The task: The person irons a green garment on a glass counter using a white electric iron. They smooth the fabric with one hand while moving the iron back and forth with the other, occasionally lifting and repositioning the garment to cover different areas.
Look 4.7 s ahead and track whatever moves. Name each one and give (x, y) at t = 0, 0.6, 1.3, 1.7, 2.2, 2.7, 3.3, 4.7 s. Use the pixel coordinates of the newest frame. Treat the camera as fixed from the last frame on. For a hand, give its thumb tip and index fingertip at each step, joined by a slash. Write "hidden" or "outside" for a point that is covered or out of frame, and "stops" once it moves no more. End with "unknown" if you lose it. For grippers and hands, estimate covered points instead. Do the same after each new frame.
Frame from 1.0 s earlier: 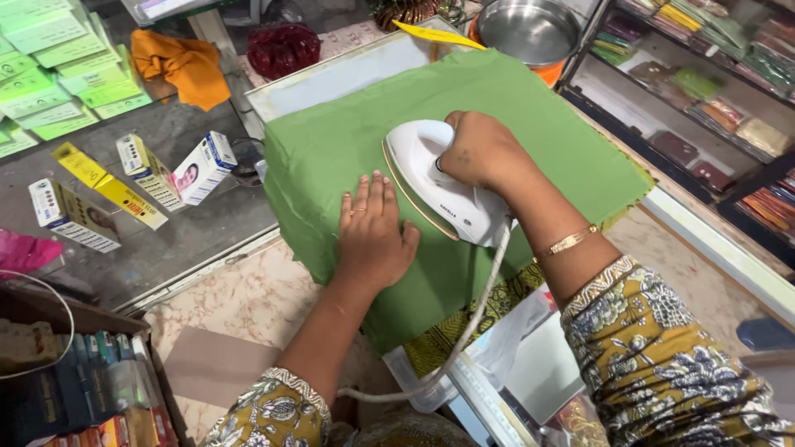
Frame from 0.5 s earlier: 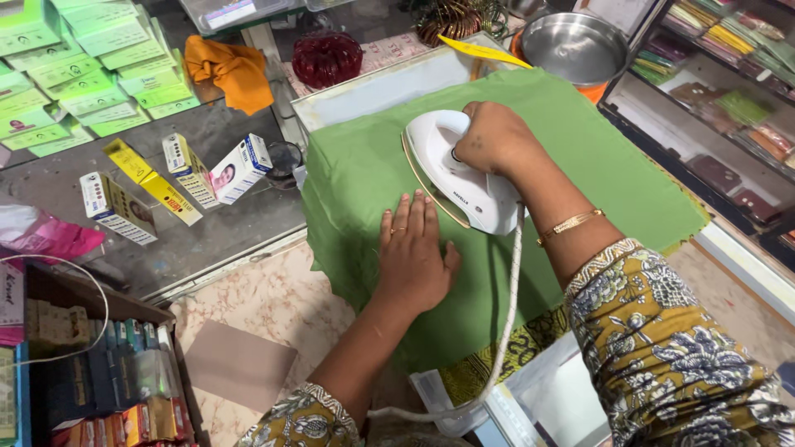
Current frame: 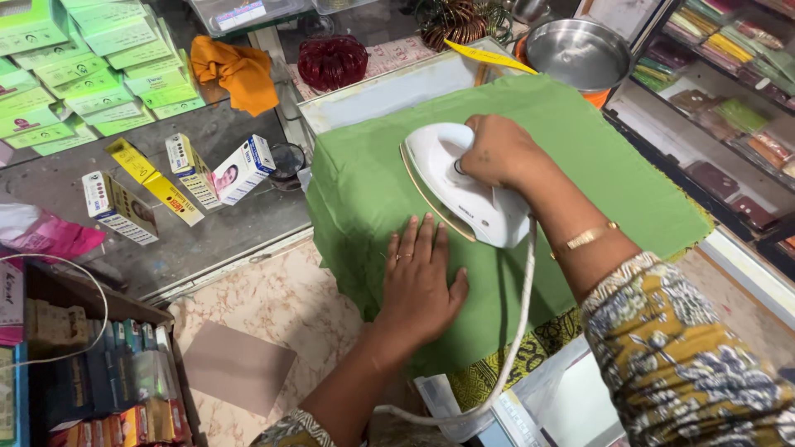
white electric iron: (463, 185) (524, 201) (572, 210) (576, 220) (601, 204) (593, 223) (600, 211) (646, 211)
left hand: (460, 271)/(438, 225) (510, 339)/(477, 260) (527, 339)/(530, 311) (530, 328)/(532, 319) (534, 323)/(533, 319) (536, 322)/(536, 316) (536, 323)/(536, 315) (535, 317)/(543, 297)
right hand: (468, 163)/(468, 139) (533, 181)/(536, 159) (585, 190)/(590, 172) (592, 201)/(595, 178) (614, 185)/(619, 164) (603, 205)/(607, 181) (610, 194)/(618, 171) (669, 196)/(675, 179)

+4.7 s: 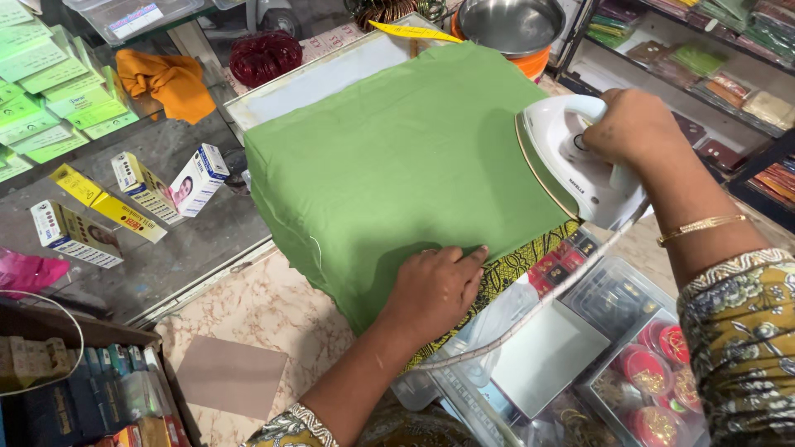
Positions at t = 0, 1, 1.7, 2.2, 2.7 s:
white electric iron: (579, 159) (569, 177) (609, 168) (609, 160) (581, 195)
right hand: (595, 140)/(601, 124) (575, 160)/(591, 136) (623, 150)/(633, 136) (622, 143)/(634, 139) (594, 178)/(604, 157)

